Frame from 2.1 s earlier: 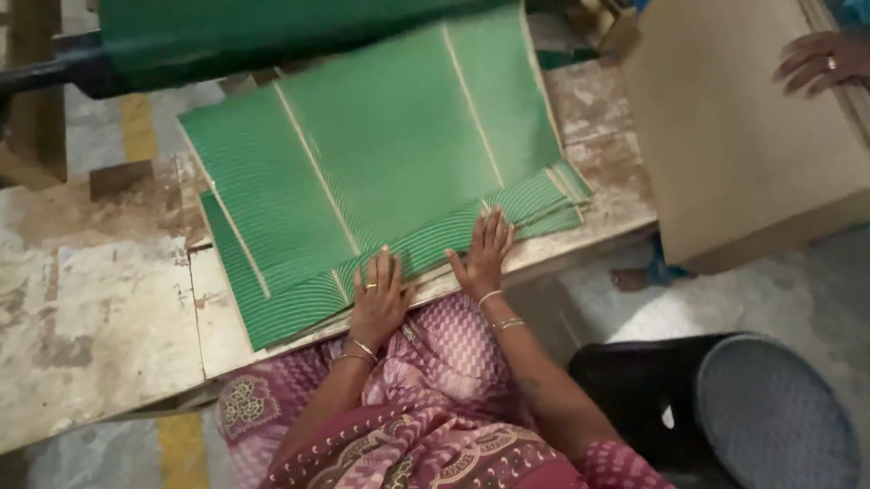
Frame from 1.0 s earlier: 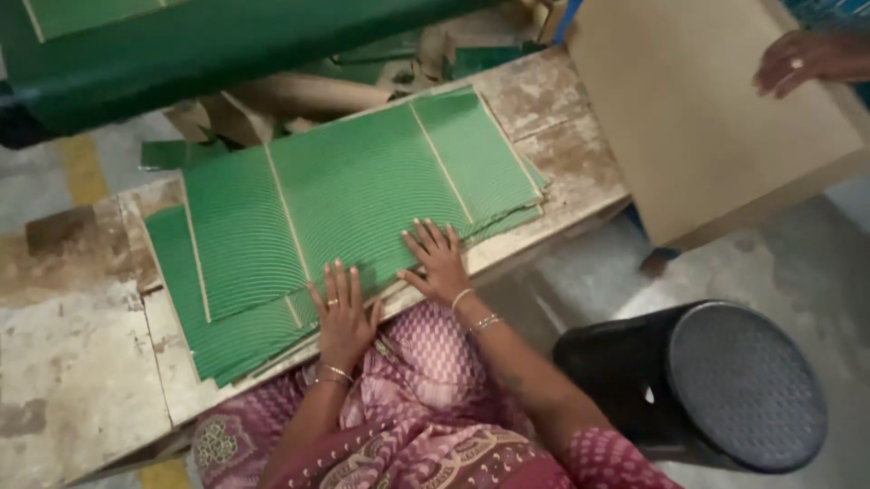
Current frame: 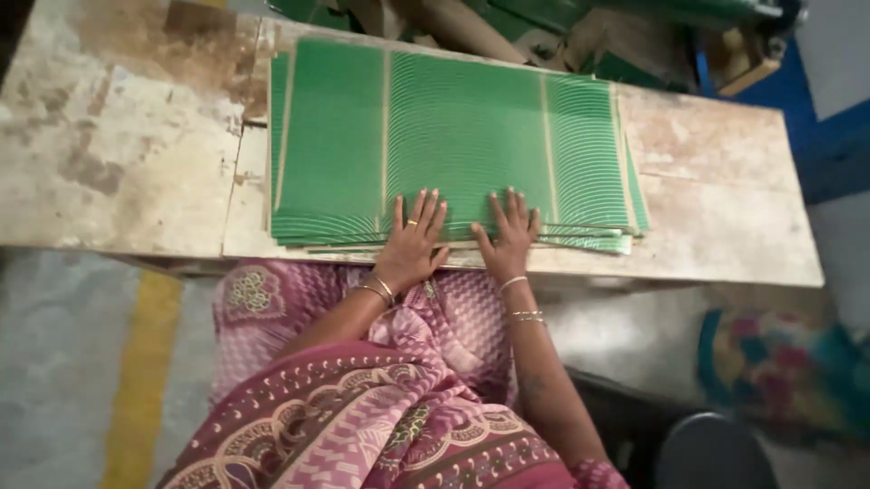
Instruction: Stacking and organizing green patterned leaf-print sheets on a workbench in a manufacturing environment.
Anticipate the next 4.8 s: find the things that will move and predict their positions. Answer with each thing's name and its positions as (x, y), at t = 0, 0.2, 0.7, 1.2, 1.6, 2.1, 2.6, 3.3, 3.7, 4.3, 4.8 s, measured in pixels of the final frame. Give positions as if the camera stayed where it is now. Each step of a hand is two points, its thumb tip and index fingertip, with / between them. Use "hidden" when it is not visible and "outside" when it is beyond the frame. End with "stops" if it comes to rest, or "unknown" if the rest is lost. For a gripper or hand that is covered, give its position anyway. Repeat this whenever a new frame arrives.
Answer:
stack of green leaf-print sheets: (455, 147) (413, 152) (399, 160) (412, 154) (429, 176) (471, 162) (474, 157) (504, 167) (448, 179) (440, 182) (456, 160)
left hand: (451, 249)/(443, 201) (453, 246)/(445, 200) (451, 242)/(450, 198) (450, 244)/(443, 196) (273, 145)/(232, 142) (329, 143)/(276, 125) (433, 246)/(417, 198) (440, 247)/(430, 200) (441, 258)/(443, 222) (439, 241)/(419, 197) (443, 244)/(424, 194)
right hand: (473, 223)/(494, 191) (476, 223)/(492, 195) (481, 210)/(512, 181) (452, 227)/(470, 188) (461, 226)/(513, 194) (425, 240)/(441, 200) (466, 220)/(502, 192) (470, 226)/(507, 201) (515, 209)/(560, 186) (468, 191)/(507, 163) (486, 189)/(518, 161)

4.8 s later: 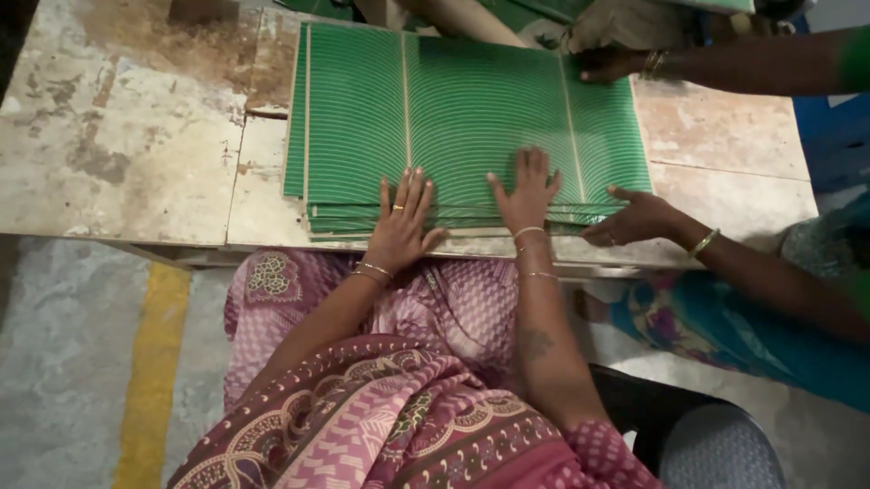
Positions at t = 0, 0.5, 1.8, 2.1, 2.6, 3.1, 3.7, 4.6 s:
stack of green leaf-print sheets: (469, 133) (482, 160) (699, 298) (699, 298) (699, 298) hidden hidden hidden
stack of green leaf-print sheets: hidden hidden hidden hidden (477, 150) (491, 173) (484, 152) (488, 151)
left hand: (445, 231)/(427, 181) (444, 230)/(433, 185) (442, 224)/(436, 186) (436, 226)/(434, 192) (436, 239)/(429, 219) (443, 236)/(439, 191) (439, 237)/(440, 206) (438, 237)/(454, 215)
right hand: (489, 176)/(521, 148) (498, 194)/(549, 172) (578, 183)/(631, 172) (492, 177)/(546, 146) (485, 202)/(503, 194) (495, 202)/(537, 185) (477, 211)/(501, 183) (500, 207)/(531, 190)

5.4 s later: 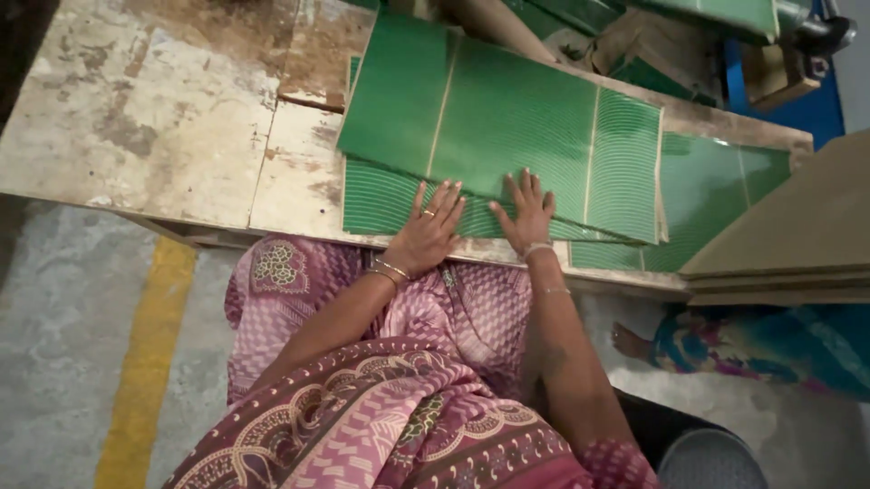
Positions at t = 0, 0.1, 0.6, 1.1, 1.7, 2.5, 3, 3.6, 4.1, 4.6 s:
stack of green leaf-print sheets: (503, 156) (500, 151) (497, 167) (510, 187) (458, 162) (500, 163) (503, 134) (503, 164) (507, 159) (501, 140)
left hand: (461, 237)/(463, 196) (461, 237)/(460, 197) (459, 233)/(462, 206) (458, 233)/(459, 191) (459, 231)/(462, 205) (455, 222)/(454, 190) (457, 220)/(455, 182) (463, 222)/(460, 183) (465, 214)/(457, 175) (461, 217)/(447, 162)
right hand: (491, 205)/(509, 174) (500, 214)/(512, 187) (510, 184)/(551, 148) (488, 198)/(512, 167) (508, 176)/(536, 154) (500, 133)/(535, 98) (495, 217)/(519, 186) (493, 132)/(525, 100) (500, 182)/(525, 170) (489, 189)/(513, 153)

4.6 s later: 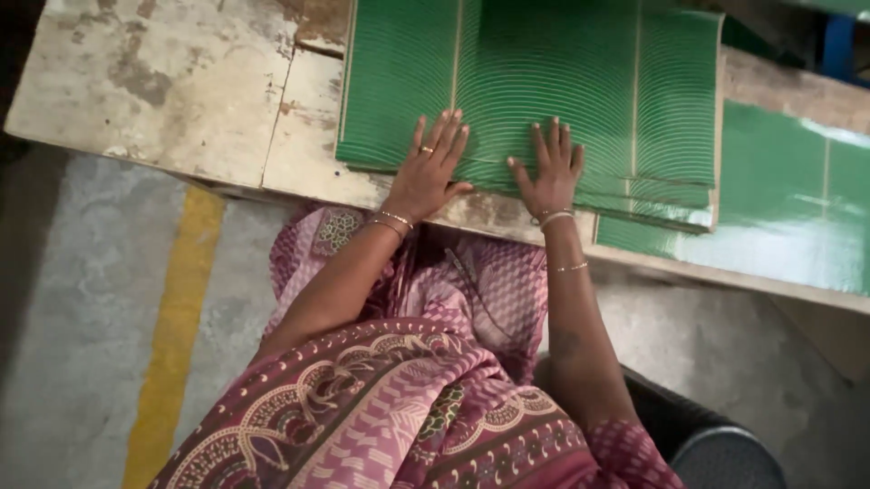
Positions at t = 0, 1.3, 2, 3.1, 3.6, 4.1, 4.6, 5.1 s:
stack of green leaf-print sheets: (530, 102) (535, 114) (527, 121) (536, 90) (526, 90) (581, 105) (800, 206) (800, 206)
right hand: (511, 156)/(541, 118) (506, 168)/(552, 137) (499, 162)/(538, 127) (529, 151)/(579, 122) (506, 164)/(553, 128) (540, 164)/(575, 139) (569, 156)/(640, 139) (483, 163)/(515, 127)

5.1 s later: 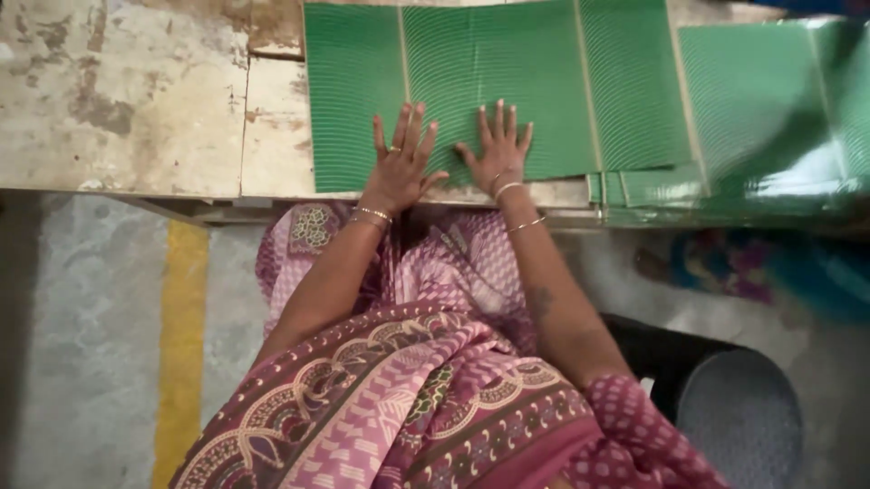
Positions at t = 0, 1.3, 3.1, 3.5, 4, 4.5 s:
stack of green leaf-print sheets: (496, 92) (501, 92) (480, 118) (420, 129) (487, 69) (478, 78)
green leaf-print sheet with brown back: hidden hidden outside (500, 61) (488, 164) (479, 169)
left hand: (451, 172)/(434, 121) (459, 190)/(460, 152) (445, 174)/(443, 153) (442, 176)/(443, 164) (438, 197)/(440, 185) (447, 176)/(435, 131)
right hand: (459, 146)/(483, 104) (511, 159)/(550, 131) outside (590, 95)/(596, 95) (481, 182)/(501, 164) (476, 174)/(521, 137)

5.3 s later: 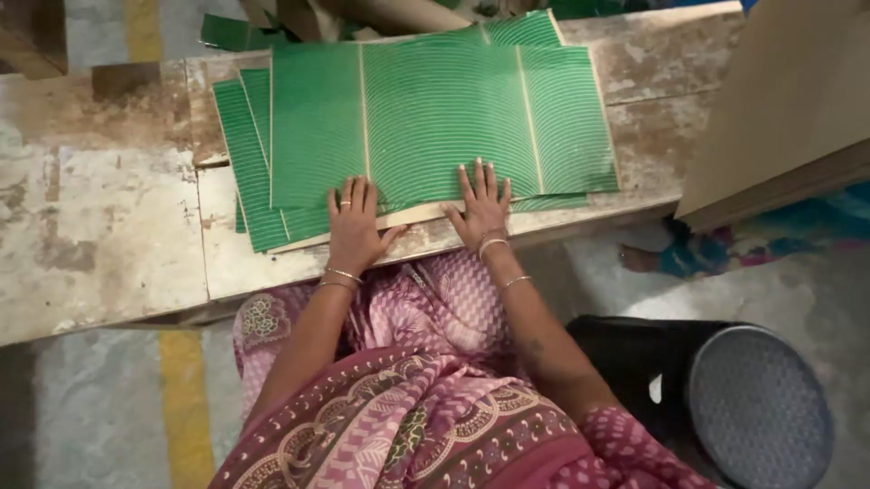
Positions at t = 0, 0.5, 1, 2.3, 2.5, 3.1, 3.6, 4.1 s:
stack of green leaf-print sheets: (421, 136) (410, 136) (412, 139) (407, 127) (401, 146) (398, 119) (411, 120) (416, 127)
left hand: (405, 225)/(371, 185) (405, 226)/(371, 179) (400, 224)/(378, 193) (394, 209)/(359, 168) (398, 210)/(355, 165) (394, 201)/(351, 162) (394, 203)/(351, 156) (391, 195)/(349, 158)
right hand: (441, 206)/(462, 163) (453, 197)/(494, 158) (444, 202)/(466, 159) (455, 176)/(504, 136) (465, 164)/(517, 131) (469, 163)/(499, 146) (459, 166)/(494, 133) (474, 150)/(521, 125)

